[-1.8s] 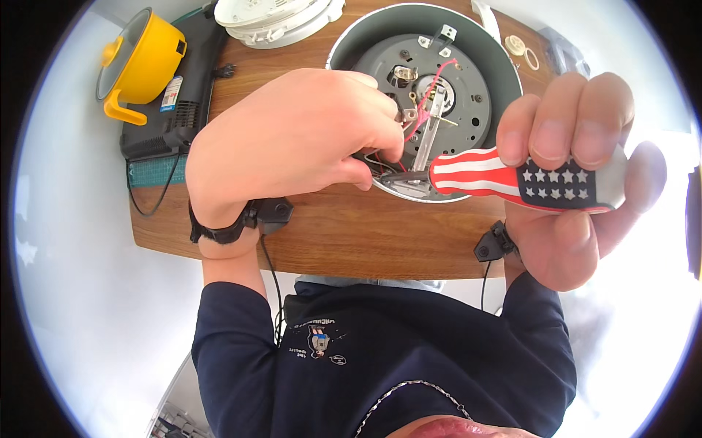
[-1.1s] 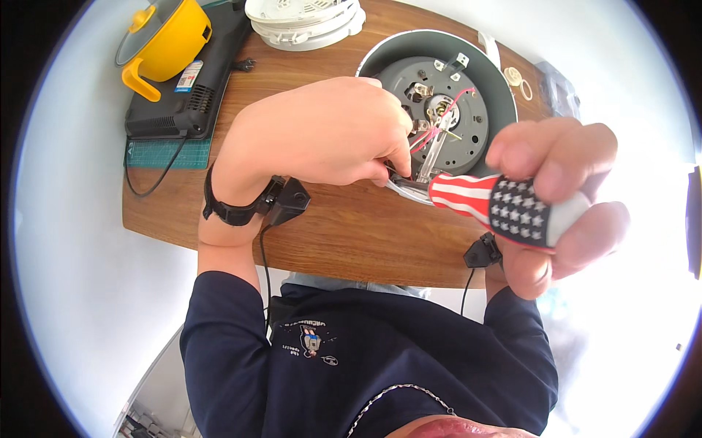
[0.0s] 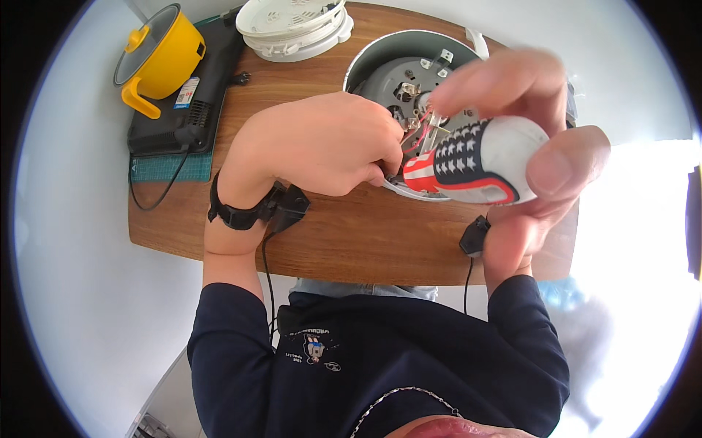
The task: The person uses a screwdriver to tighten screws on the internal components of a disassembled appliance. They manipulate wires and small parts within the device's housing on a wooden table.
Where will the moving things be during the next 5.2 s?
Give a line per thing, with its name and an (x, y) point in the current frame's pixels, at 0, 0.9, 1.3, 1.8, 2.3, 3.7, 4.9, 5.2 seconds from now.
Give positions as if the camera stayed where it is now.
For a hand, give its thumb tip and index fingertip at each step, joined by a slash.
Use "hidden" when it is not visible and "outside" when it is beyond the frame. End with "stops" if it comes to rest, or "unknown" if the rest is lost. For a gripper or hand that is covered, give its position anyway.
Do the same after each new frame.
American-flag handle screwdriver: (461, 164) (471, 155) (500, 145) (504, 146) (516, 133) (505, 113) (488, 113) (493, 106)
right hand: (496, 272)/(543, 191) (449, 265)/(522, 151) (507, 235)/(517, 115) (509, 238)/(522, 108) (518, 224)/(529, 86) (479, 200)/(471, 82) (476, 189)/(467, 79) (469, 179)/(457, 74)

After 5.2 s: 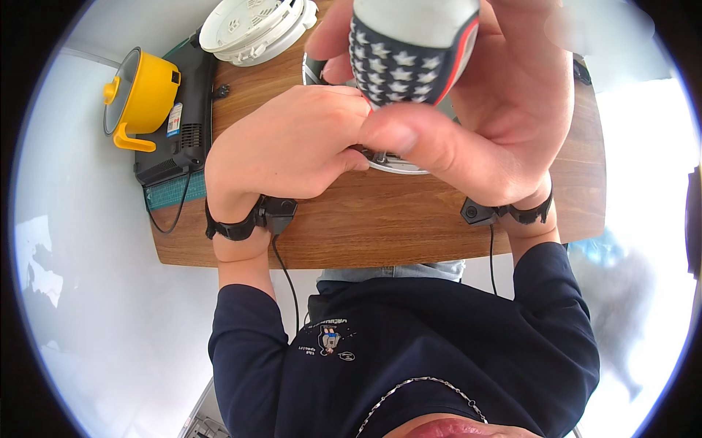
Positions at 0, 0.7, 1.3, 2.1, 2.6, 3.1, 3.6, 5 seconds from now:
American-flag handle screwdriver: (408, 57) (437, 65) (528, 61) (518, 51) (510, 45) (515, 41) hidden (509, 22)
left hand: (359, 159)/(366, 146) (355, 163)/(370, 146) (361, 145)/(376, 147) (359, 153)/(379, 149) (360, 147)/(370, 151) (372, 148)/(390, 145) outside outside
right hand: (406, 159)/(342, 39) (447, 140)/(388, 21) (644, 85)/(620, 24) (624, 64)/(594, 10) (616, 62)/(590, 13) (624, 62)/(602, 15) unknown

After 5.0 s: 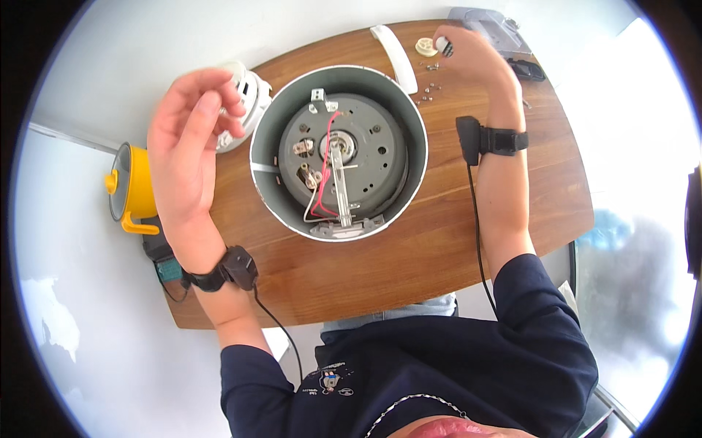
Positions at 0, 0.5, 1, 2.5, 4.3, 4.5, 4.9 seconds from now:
American-flag handle screwdriver: (446, 47) (435, 62) (440, 50) (400, 56) (403, 46) (395, 51) (397, 56)
round rice cooker housing with wiring: (339, 152) (339, 152) (339, 152) (339, 152) (323, 133) (314, 130) (321, 128)
left hand: (208, 93)/(229, 74) (191, 112)/(207, 96) (205, 110)/(220, 93) (300, 146)/(301, 135) (281, 186)/(285, 181) (251, 176)/(250, 150) (245, 124)/(251, 104)
right hand: (441, 53)/(437, 38) (439, 69)/(432, 56) (439, 55)/(437, 42) (381, 62)/(378, 47) (388, 55)/(395, 38) (375, 60)/(379, 42) (380, 65)/(376, 42)

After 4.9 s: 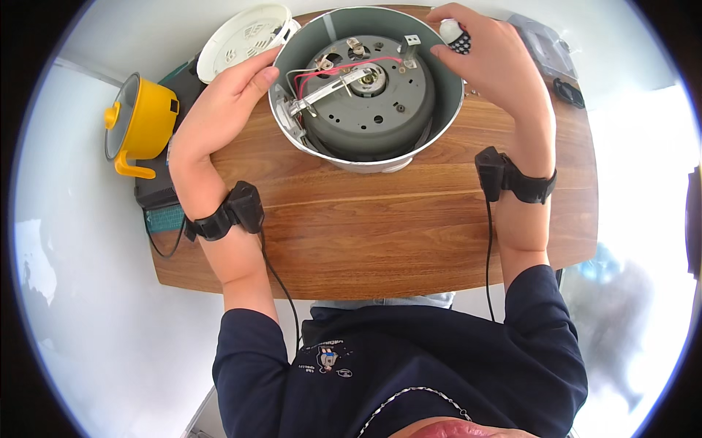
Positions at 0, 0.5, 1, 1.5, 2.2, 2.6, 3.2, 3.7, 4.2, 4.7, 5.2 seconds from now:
American-flag handle screwdriver: (457, 38) (480, 45) (576, 57) (424, 53) (370, 77) (379, 72) (399, 65) (445, 42) (587, 82) (395, 127) (389, 132)
round rice cooker housing with wiring: (366, 88) (369, 87) (372, 85) (372, 84) (361, 92) (374, 90) (397, 86) (399, 84) (402, 82) (399, 74) (390, 76)
left hand: (275, 69)/(283, 51) (292, 50)/(302, 33) (293, 57)/(306, 38) (286, 69)/(307, 39) (290, 68)/(306, 37) (270, 91)/(301, 41) (325, 135)/(310, 51) (321, 132)/(304, 51) (333, 132)/(314, 52) (345, 127)/(321, 51) (343, 126)/(321, 48)
right hand: (439, 42)/(438, 18) (447, 47)/(446, 16) (622, 25)/(605, 2) (458, 2)/outside (395, 60)/(415, 36) (385, 57)/(426, 33) (400, 45)/(439, 25) outside unknown

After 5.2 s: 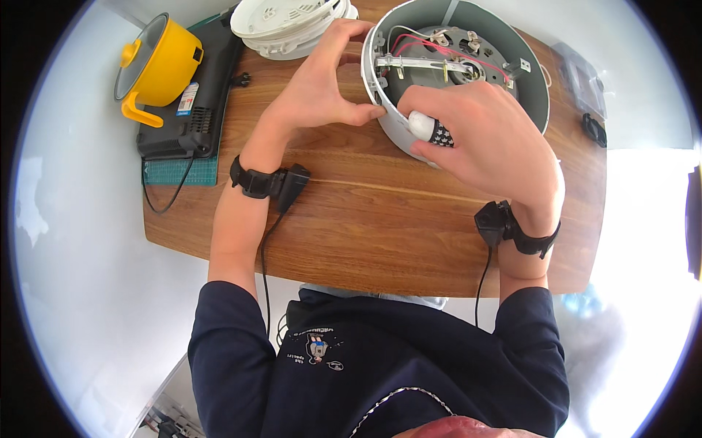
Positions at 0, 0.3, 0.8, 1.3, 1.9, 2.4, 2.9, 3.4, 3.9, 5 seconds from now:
American-flag handle screwdriver: (433, 130) (435, 131) (424, 132) (426, 129) (423, 127) (423, 127) (420, 124) (421, 126) stops
round rice cooker housing with wiring: (454, 77) (456, 80) (464, 79) (467, 79) (468, 78) (467, 81) (467, 77) (461, 76) (455, 77) (456, 74)
left hand: (381, 111)/(379, 28) (380, 111)/(375, 27) (370, 111)/(375, 27) (382, 121)/(375, 27) (370, 112)/(373, 25) (367, 111)/(366, 20) (365, 108)/(367, 22) (362, 108)/(364, 21) (383, 112)/(381, 20) (382, 114)/(376, 22)
right hand: (422, 139)/(417, 118) (423, 140)/(417, 118) (419, 140)/(413, 122) (420, 139)/(412, 120) (418, 132)/(411, 112) (417, 131)/(410, 112) (417, 128)/(408, 110) (416, 131)/(404, 109) (420, 130)/(408, 108) (417, 128)/(412, 112)

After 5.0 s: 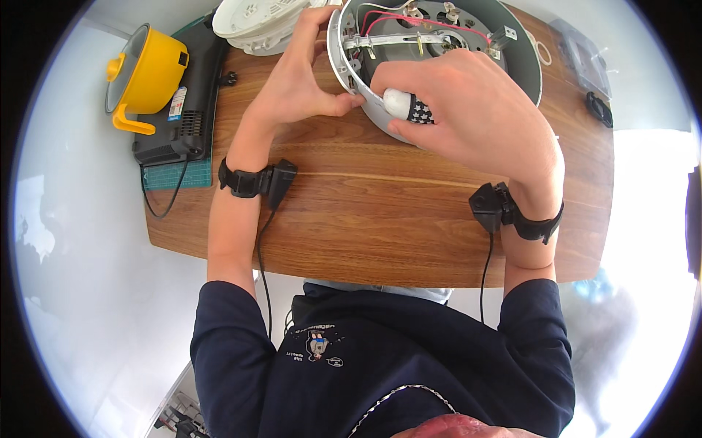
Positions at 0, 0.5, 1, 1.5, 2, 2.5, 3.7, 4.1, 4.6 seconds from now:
American-flag handle screwdriver: (410, 107) (408, 106) (416, 104) (416, 106) (426, 106) (427, 103) (419, 110) (409, 110) (411, 109)
left hand: (367, 101)/(353, 7) (364, 97)/(353, 6) (364, 95)/(358, 4) (354, 94)/(351, 8) (365, 96)/(359, 1) (375, 100)/(359, 12) (356, 104)/(354, 28) (330, 65)/(340, 16) (342, 41)/outside

